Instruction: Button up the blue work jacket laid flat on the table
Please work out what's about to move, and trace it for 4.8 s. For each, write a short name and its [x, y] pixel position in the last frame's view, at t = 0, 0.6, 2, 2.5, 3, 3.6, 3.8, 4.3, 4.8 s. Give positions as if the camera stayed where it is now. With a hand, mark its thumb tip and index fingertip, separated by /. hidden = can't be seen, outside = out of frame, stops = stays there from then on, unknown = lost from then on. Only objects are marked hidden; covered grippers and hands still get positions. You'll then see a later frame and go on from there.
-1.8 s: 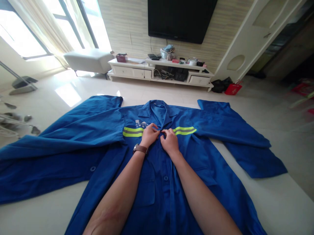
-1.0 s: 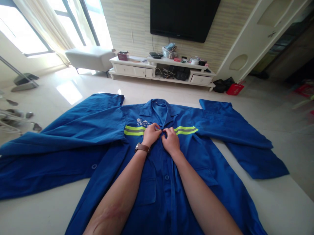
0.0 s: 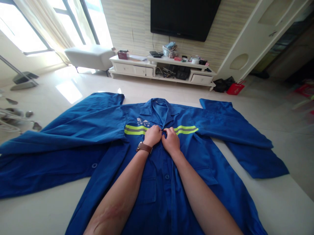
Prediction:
left hand: [160, 130]/[161, 132] [161, 128]/[163, 129] [166, 128]/[158, 125] [165, 127]/[159, 125] [164, 129]/[159, 125] [162, 128]/[162, 126] [162, 127]/[164, 125] [163, 126]/[164, 126] [163, 125]/[162, 124]

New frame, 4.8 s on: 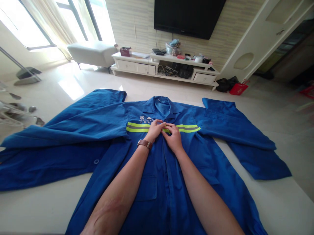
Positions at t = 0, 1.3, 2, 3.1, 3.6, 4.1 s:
blue work jacket with reflective stripes: [166, 150] [167, 161] [167, 161] [163, 148] stops
left hand: [165, 123]/[164, 122] [156, 161]/[158, 151] [165, 210]/[176, 183] [162, 219]/[179, 198] [161, 222]/[181, 200] [162, 224]/[184, 203]
right hand: [163, 131]/[162, 128] [193, 162]/[189, 151] [200, 191]/[192, 171] [278, 142]/[275, 141] unknown

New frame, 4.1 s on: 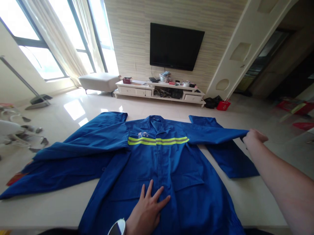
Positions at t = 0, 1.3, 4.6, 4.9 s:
blue work jacket with reflective stripes: [159, 160] [160, 160] hidden [154, 165]
left hand: [155, 214]/[172, 197] [138, 137]/[141, 137] unknown
right hand: [249, 129]/[252, 125] [196, 137]/[196, 136] [170, 203]/[164, 205] [170, 204]/[165, 205]

